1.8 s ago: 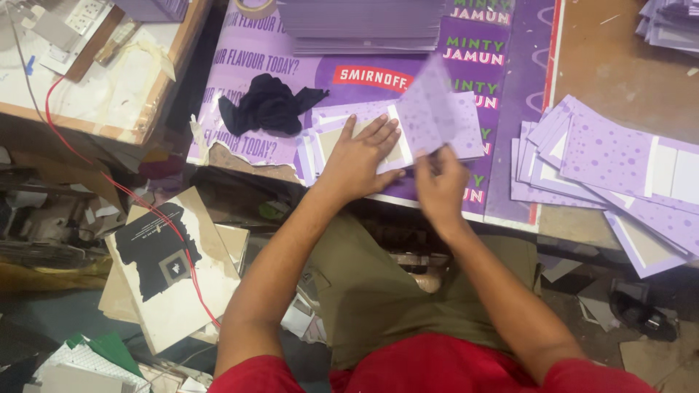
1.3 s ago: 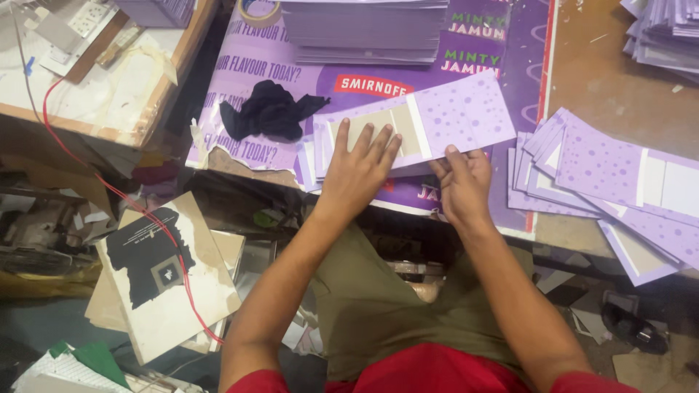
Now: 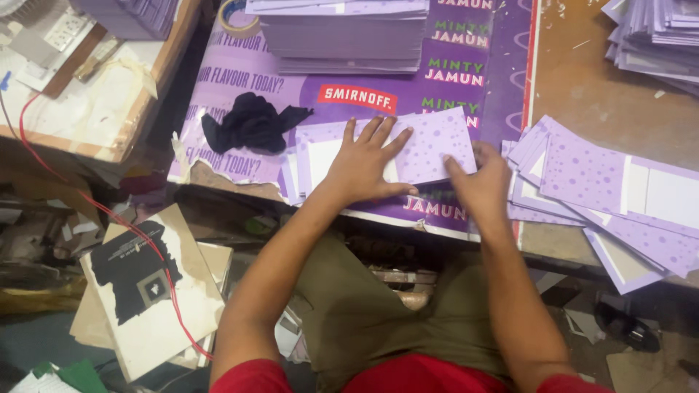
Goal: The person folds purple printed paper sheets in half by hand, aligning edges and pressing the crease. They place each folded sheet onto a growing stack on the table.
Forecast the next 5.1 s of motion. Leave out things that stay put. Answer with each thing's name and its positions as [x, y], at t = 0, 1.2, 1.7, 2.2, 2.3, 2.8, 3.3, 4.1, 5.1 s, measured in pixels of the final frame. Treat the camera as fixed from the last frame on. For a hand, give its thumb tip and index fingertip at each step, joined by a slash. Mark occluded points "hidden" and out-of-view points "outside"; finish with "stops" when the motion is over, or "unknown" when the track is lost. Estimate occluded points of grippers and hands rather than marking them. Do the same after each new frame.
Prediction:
left hand: [413, 192]/[407, 128] [409, 192]/[410, 136] [409, 190]/[410, 138] [411, 187]/[410, 134] [410, 188]/[410, 134] [411, 188]/[409, 133] [411, 187]/[408, 133] [402, 191]/[380, 127] [395, 189]/[388, 134]
right hand: [446, 160]/[466, 144] [428, 145]/[460, 115] [427, 116]/[454, 115] [436, 160]/[460, 146] [438, 165]/[461, 151] [439, 174]/[454, 151] [421, 185]/[432, 145] [439, 146]/[455, 102] [458, 156]/[475, 117]

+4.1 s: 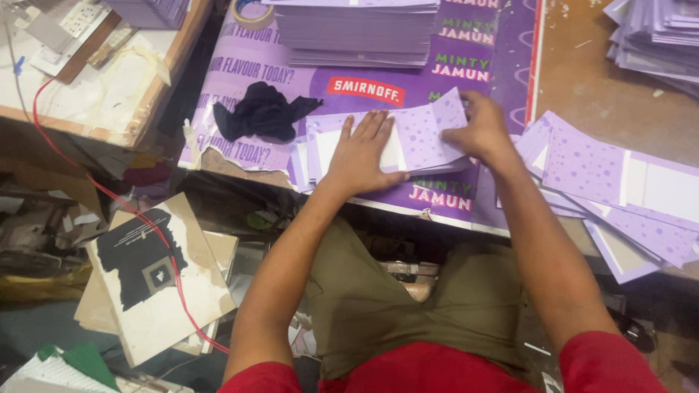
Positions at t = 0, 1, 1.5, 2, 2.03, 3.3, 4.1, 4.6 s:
right hand: [444, 137]/[459, 96] [462, 146]/[478, 110] [417, 174]/[421, 126] [408, 154]/[422, 120] [408, 149]/[422, 119] [408, 140]/[422, 118] [413, 190]/[429, 143] [441, 171]/[476, 121]

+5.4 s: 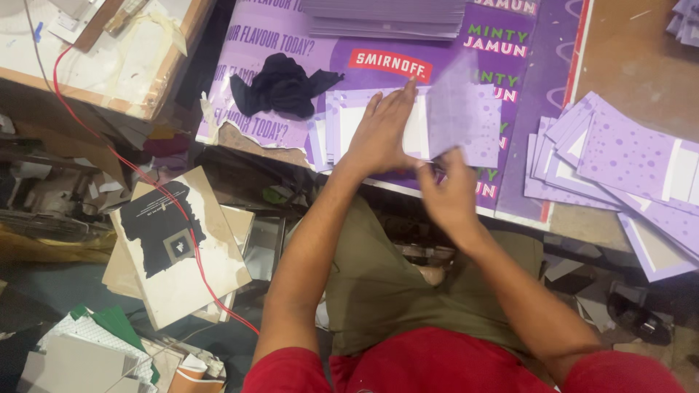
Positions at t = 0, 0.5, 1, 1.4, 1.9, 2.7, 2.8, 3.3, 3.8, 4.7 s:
purple dotted paper sheet: [415, 123] [424, 116] outside outside stops
purple dotted paper sheet: hidden hidden [414, 131] [422, 132] [407, 126] [398, 126] stops
left hand: [418, 170]/[408, 82] [423, 143]/[432, 104] outside [447, 63]/outside [434, 173]/[422, 89] [438, 163]/[416, 94] stops
right hand: [421, 161]/[431, 149] [470, 131]/[458, 119] [483, 156]/[502, 141] [488, 150]/[491, 145] [463, 140]/[493, 122] [445, 153]/[487, 102] [446, 153]/[487, 103] [446, 93]/[462, 89] [451, 87]/[467, 95] [446, 147]/[484, 98]

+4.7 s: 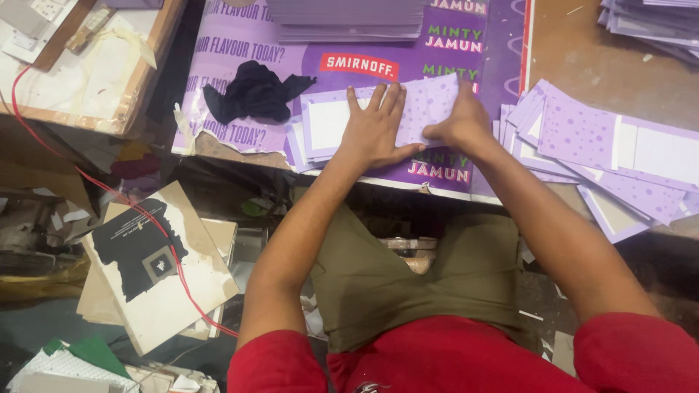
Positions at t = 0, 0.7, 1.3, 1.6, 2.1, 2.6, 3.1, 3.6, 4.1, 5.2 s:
purple dotted paper sheet: [382, 118] [385, 113] [383, 116] [383, 115] [384, 118] [384, 120] [384, 124] [397, 122] [377, 118] [374, 124]
left hand: [421, 147]/[397, 87] [421, 143]/[397, 83] [421, 144]/[398, 86] [421, 143]/[398, 86] [421, 144]/[397, 85] [422, 147]/[398, 86] [419, 148]/[399, 88] [409, 151]/[399, 104] [394, 154]/[397, 116] [397, 157]/[380, 104]
right hand: [426, 134]/[456, 87] [440, 141]/[445, 107] [426, 131]/[451, 101] [431, 131]/[458, 90] [439, 137]/[458, 79] [429, 140]/[462, 86] [429, 145]/[444, 92] [465, 112]/[465, 95] [397, 150]/[396, 117] [392, 163]/[401, 118]

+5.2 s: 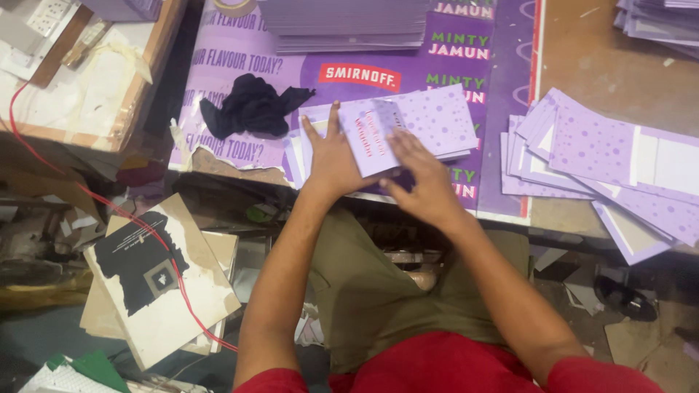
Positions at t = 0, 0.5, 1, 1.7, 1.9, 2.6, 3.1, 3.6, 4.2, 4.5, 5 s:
purple dotted paper sheet: [371, 136] [373, 130] [423, 67] outside outside stops
purple dotted paper sheet: hidden hidden [394, 131] [384, 132] [385, 129] [378, 158] [373, 129] [377, 140] [384, 144] [392, 139] [381, 152]
left hand: [392, 175]/[375, 119] [388, 182]/[370, 128] [377, 112]/[385, 84] [329, 18]/outside [401, 147]/[393, 94] [404, 181]/[404, 132] [396, 160]/[380, 96] [400, 174]/[390, 111] [393, 175]/[388, 113] stops
right hand: [387, 182]/[395, 136] [418, 147]/[425, 119] [493, 117]/[473, 115] [442, 150]/[469, 125] [433, 147]/[441, 133] [411, 119]/[432, 104] [417, 145]/[439, 115] [405, 149]/[442, 118] [413, 147]/[442, 106] [422, 160]/[445, 127] [408, 122]/[421, 109]

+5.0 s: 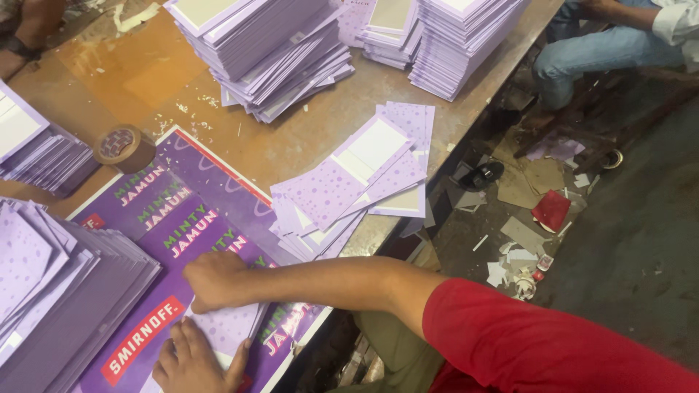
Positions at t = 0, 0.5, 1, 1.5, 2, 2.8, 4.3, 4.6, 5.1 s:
purple dotted paper sheet: [211, 349] [207, 352] [210, 352] [205, 365] [192, 353] [193, 364] [175, 359] [178, 365] [167, 370]
left hand: [245, 343]/[181, 319] [246, 340]/[183, 319] [246, 338]/[188, 319] [250, 337]/[185, 324] [248, 327]/[180, 314] [244, 330]/[179, 317] [238, 328]/[175, 307] stops
right hand: [202, 306]/[201, 285] [193, 298]/[194, 281] [190, 289]/[190, 283] [203, 306]/[196, 283] [246, 305]/[201, 258] [214, 295]/[192, 248] [231, 287]/[220, 253] [192, 281]/[199, 264] [216, 290]/[197, 247]

